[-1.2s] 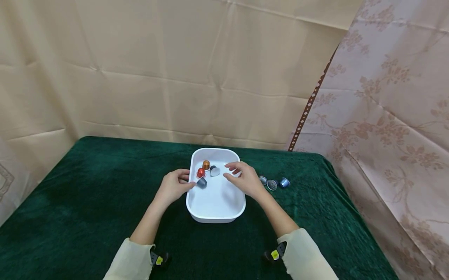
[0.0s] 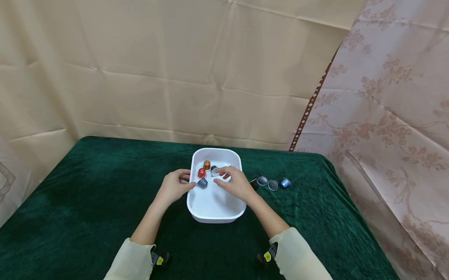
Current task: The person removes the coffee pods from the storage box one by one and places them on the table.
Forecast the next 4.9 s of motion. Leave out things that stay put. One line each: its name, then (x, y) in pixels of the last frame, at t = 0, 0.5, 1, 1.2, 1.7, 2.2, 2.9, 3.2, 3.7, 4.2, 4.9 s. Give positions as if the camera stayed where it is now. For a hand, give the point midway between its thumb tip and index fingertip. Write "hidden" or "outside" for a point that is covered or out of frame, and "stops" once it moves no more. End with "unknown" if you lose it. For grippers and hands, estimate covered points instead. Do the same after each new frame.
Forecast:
right hand: (215, 176) (211, 177) (207, 177) (206, 177) (204, 177) (202, 178) (201, 179) (200, 180) stops

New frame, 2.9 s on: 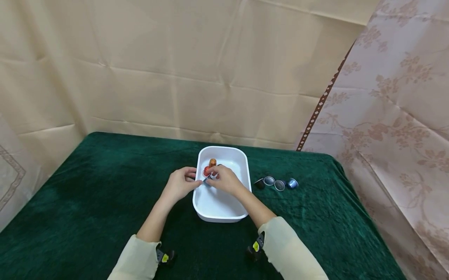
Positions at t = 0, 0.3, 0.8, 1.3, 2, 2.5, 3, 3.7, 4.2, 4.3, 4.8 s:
blue-gray coffee pod: (207, 180) (207, 181) (207, 180) (208, 180) (209, 180) (210, 179) (212, 179) (214, 179) (217, 180) (218, 179) (221, 179)
right hand: (207, 177) (206, 178) (205, 179) (205, 180) (206, 181) (206, 180) (208, 180) (210, 180) (213, 180) (214, 180) (217, 179)

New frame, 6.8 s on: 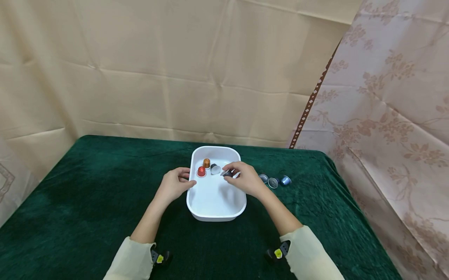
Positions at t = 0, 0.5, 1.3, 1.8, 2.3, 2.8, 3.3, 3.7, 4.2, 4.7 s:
blue-gray coffee pod: (228, 174) (233, 173) (239, 174) (244, 175) (249, 178) (253, 182) (257, 185) (259, 189) stops
right hand: (224, 174) (230, 173) (237, 174) (242, 175) (247, 177) (252, 181) (257, 185) (258, 188) (259, 190) (260, 191)

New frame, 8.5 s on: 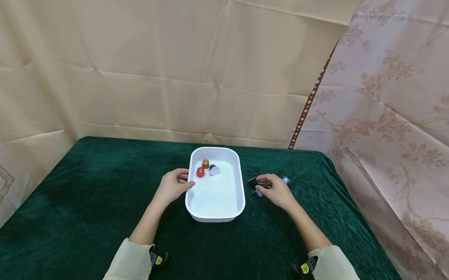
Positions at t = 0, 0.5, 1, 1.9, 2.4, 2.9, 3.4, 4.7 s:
right hand: (257, 183) (250, 177) (240, 172) (223, 170) (216, 170) (214, 170) stops

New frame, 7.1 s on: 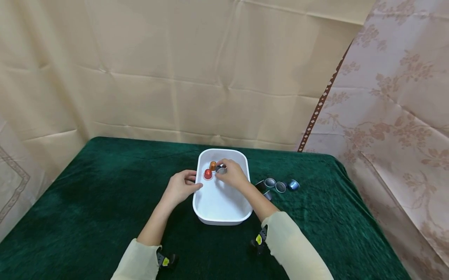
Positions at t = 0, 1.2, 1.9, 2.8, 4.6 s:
black coffee pod with silver lid: (221, 169) (226, 168) (232, 166) (243, 166) (267, 171)
right hand: (217, 170) (222, 169) (228, 167) (238, 166) (262, 170)

